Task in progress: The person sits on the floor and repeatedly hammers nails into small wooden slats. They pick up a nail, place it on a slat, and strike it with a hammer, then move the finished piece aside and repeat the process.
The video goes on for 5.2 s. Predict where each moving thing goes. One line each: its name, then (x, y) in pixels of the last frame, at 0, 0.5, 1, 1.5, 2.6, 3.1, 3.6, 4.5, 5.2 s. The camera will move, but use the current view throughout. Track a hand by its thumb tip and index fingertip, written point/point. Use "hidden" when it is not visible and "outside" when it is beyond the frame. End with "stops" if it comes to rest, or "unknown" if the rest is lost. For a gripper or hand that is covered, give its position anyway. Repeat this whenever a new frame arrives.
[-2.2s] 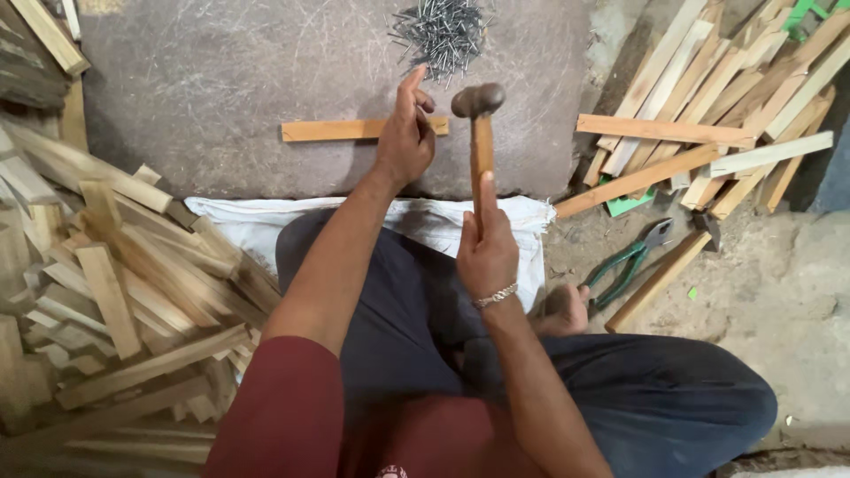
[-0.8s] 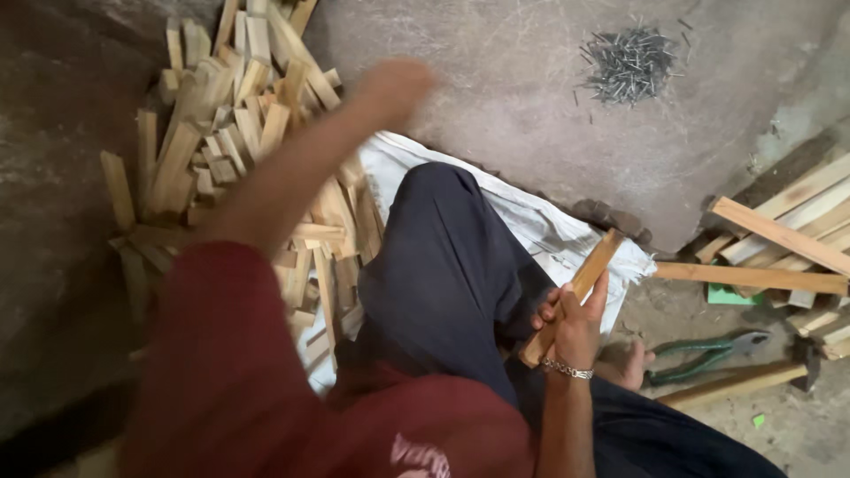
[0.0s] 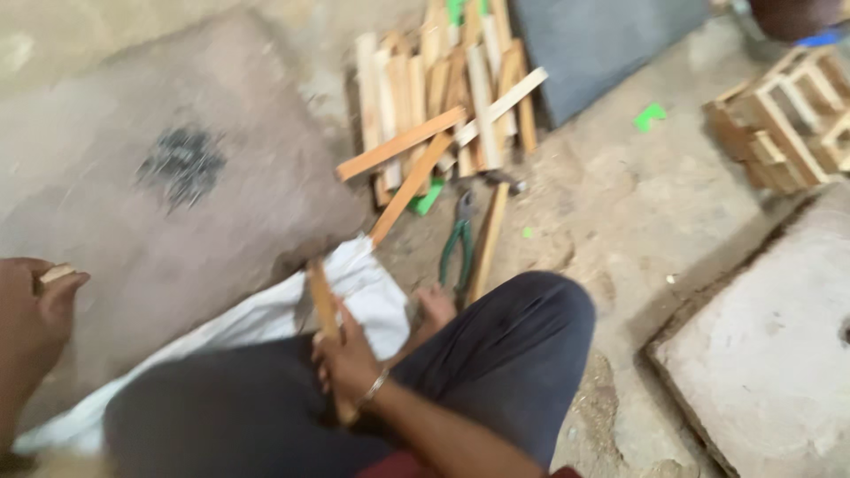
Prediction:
ball-peen hammer with wooden handle: (327, 325) (314, 309) (325, 320) (349, 305) stops
pale wooden slat: (56, 276) (185, 296) (198, 273) (220, 268) stops
bundle of wooden slats: (445, 100) (445, 100) (445, 100) (445, 100) (432, 112) (429, 125) (424, 119) (421, 114) (457, 90)
left hand: (82, 284)/(70, 290) (265, 248)/(246, 245) (222, 274)/(216, 267) (387, 159)/(349, 120) (442, 146)/(394, 139) (436, 158)/(379, 123) (429, 127)/(382, 119) (431, 90)/(426, 107) (473, 54)/(466, 69)
right hand: (319, 341)/(335, 294) (307, 343)/(322, 299) (313, 341)/(333, 296) (518, 150)/(521, 143) (485, 112)/(496, 107) (470, 110)/(494, 104) (477, 104)/(491, 93) (471, 92)/(478, 101) (535, 49)/(516, 64)

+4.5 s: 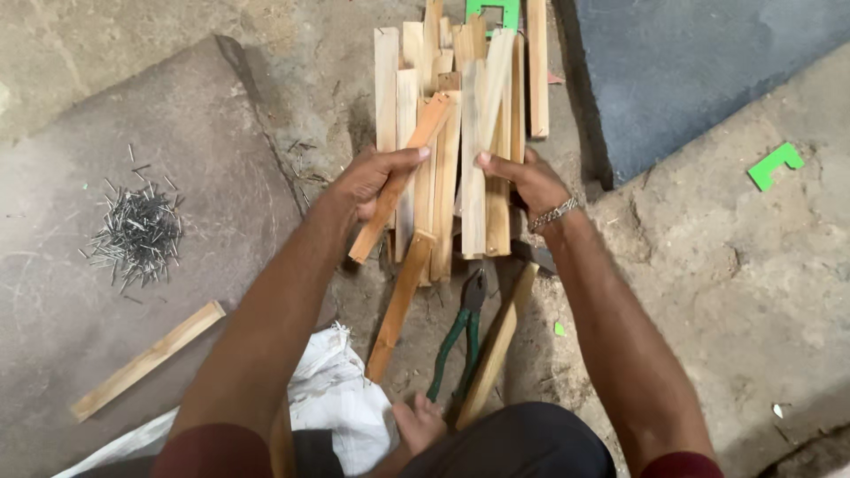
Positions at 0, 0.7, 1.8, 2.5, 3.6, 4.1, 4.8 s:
ball-peen hammer with wooden handle: (280, 445) (280, 445) (280, 445) (280, 445) (301, 382) (323, 363) (245, 372)
pale wooden slat: (147, 361) (147, 361) (147, 361) (147, 361) (181, 311) (174, 315) (171, 308)
bundle of wooden slats: (445, 149) (489, 126) (617, 61) stops
orange wooden slat: (398, 305) (398, 305) (449, 296) (612, 74) hidden hidden hidden
light tan wooden slat: (538, 66) hidden (535, 51) (762, 29) hidden hidden hidden
left hand: (426, 153)/(427, 165) (475, 118)/(480, 124) (442, 320)/(432, 292) (623, 86)/(578, 53) (181, 317)/(184, 307) (172, 317)/(169, 297) outside
right hand: (478, 161)/(507, 152) (566, 125)/(549, 127) (522, 119)/(537, 93) (783, 93)/outside (300, 384)/(306, 377) (327, 366)/(328, 352) (252, 344)/(234, 350)

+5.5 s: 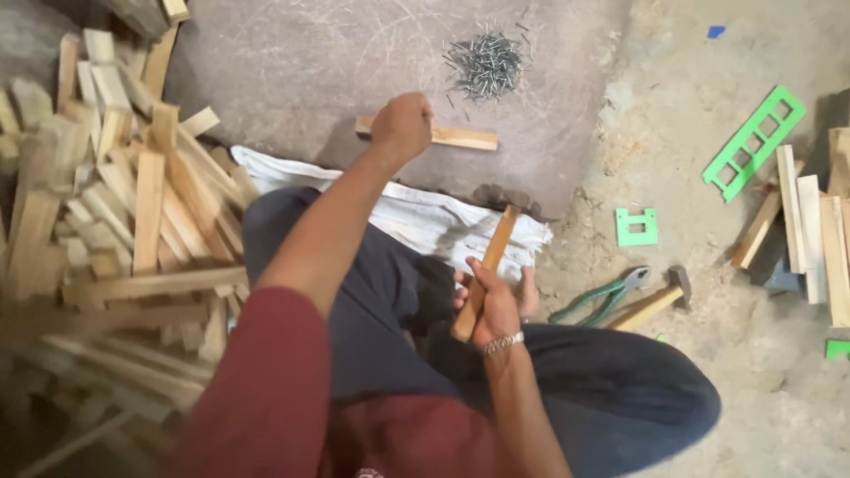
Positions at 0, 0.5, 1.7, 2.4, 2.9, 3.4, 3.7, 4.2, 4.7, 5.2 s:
ball-peen hammer with wooden handle: (491, 260) (507, 251) (499, 270) (499, 235) (506, 189) (498, 207) (509, 253) (508, 256) (512, 251) (514, 252)
pale wooden slat: (429, 133) (429, 133) (391, 158) (386, 157) (380, 152) (386, 149) (389, 154) (427, 145) (433, 152) (433, 152)
left hand: (425, 115)/(429, 112) (447, 105)/(450, 98) (456, 163)/(466, 155) (459, 165)/(465, 140) (458, 163)/(449, 110) (444, 158)/(449, 114) (460, 168)/(463, 150) (384, 119)/(366, 111) (444, 91)/(444, 90) (463, 80)/(455, 78)
right hand: (477, 261)/(468, 258) (478, 262)/(491, 262) (489, 284)/(483, 267) (480, 269)/(511, 234) (487, 233)/(517, 194) (483, 256)/(507, 215) (491, 276)/(523, 244) (492, 270)/(523, 241) stops

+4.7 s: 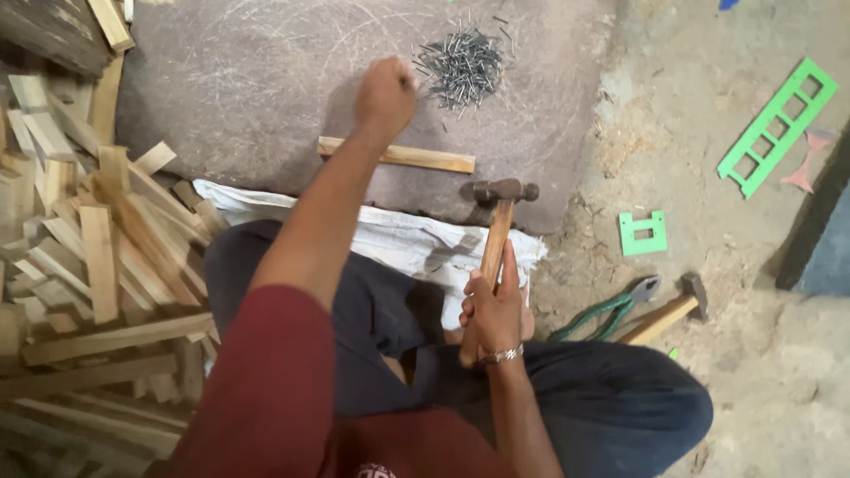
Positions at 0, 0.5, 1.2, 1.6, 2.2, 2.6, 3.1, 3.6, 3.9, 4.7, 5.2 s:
ball-peen hammer with wooden handle: (491, 259) (495, 259) (489, 265) (490, 262) (490, 257) (483, 213) (505, 234) (480, 285) (492, 291) (484, 271) (457, 268)
pale wooden slat: (396, 155) (396, 155) (372, 177) (366, 176) (366, 172) (362, 171) (368, 173) (360, 178) (409, 153) (711, 146) (711, 146)
left hand: (406, 88)/(407, 86) (427, 73)/(418, 71) (432, 186)/(437, 180) (436, 173)/(440, 166) (441, 176)/(446, 167) (442, 177)/(434, 133) (428, 177)/(416, 123) (426, 180)/(426, 145) (412, 166)/(413, 158) (394, 162)/(391, 140) (116, 244)/(55, 225)
right hand: (474, 275)/(509, 242) (477, 278)/(510, 240) (471, 285)/(507, 247) (471, 284)/(507, 247) (473, 281)/(508, 243) (466, 265)/(491, 226) (470, 269)/(498, 240) (462, 303)/(492, 270) (470, 307)/(511, 275) (473, 275)/(470, 276) (447, 271)/(449, 272)

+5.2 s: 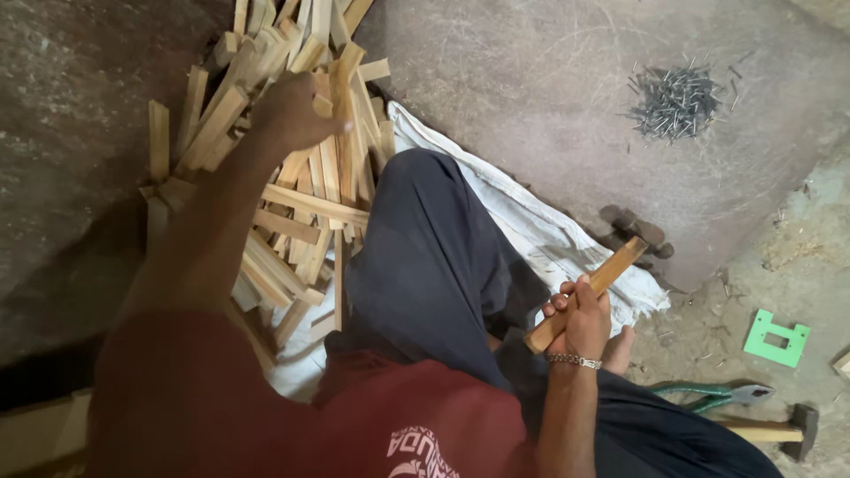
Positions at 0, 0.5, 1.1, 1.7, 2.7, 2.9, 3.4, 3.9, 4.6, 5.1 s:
ball-peen hammer with wooden handle: (598, 281) (597, 288) (629, 290) (630, 292) (637, 277) (637, 223) (621, 289) (621, 288) (685, 208) (711, 203)
golden-yellow wooden slat: (343, 90) (387, 20) (553, 144) (573, 143) (570, 136) (570, 136) (562, 134) stops
left hand: (346, 128)/(316, 95) outside (522, 108)/(506, 107) (581, 155)/(591, 140) (598, 147)/(598, 143) (571, 181)/(578, 173) (626, 157)/(634, 151) (632, 161)/(635, 157) (630, 167)/(647, 119) (626, 165)/(644, 112)
right hand: (587, 279)/(586, 281) (587, 281)/(586, 282) (617, 282)/(615, 285) (613, 285)/(620, 282) (602, 281)/(631, 276) (597, 249)/(645, 232) (608, 290)/(612, 284) (617, 290)/(616, 279) (638, 244)/(689, 220) (657, 235)/(716, 213)

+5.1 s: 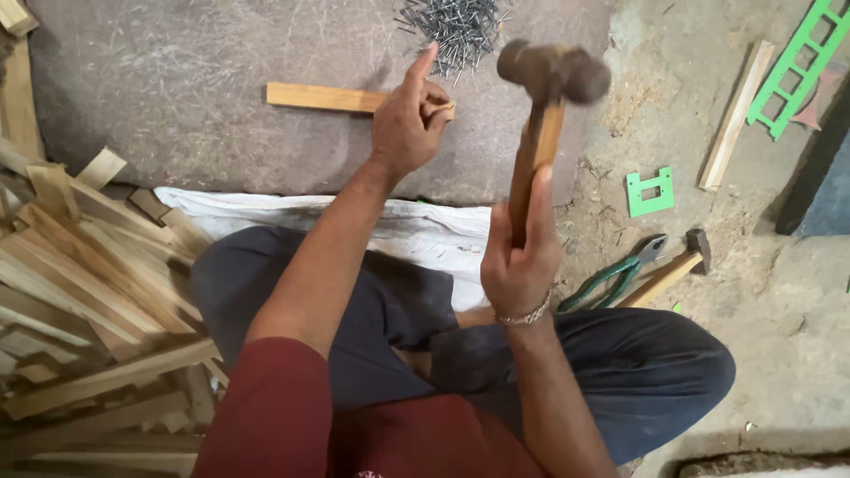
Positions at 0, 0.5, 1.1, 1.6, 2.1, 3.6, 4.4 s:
ball-peen hammer with wooden handle: (534, 159) (528, 148) (502, 262) (514, 253) (489, 249) (502, 232) (509, 250)
golden-yellow wooden slat: (359, 101) (367, 102) (358, 113) (469, 103) (378, 156) (372, 131) (371, 127)
left hand: (443, 111)/(430, 49) (433, 109)/(430, 50) (438, 123)/(440, 85) (456, 67)/(438, 13) (391, 169)/(388, 137) (430, 156)/(435, 149) (455, 118)/(459, 109)
right hand: (498, 211)/(542, 174) (495, 202)/(528, 163) (488, 267)/(511, 234) (501, 256)/(535, 226) (479, 260)/(512, 225) (481, 253)/(521, 207) (499, 266)/(524, 224)

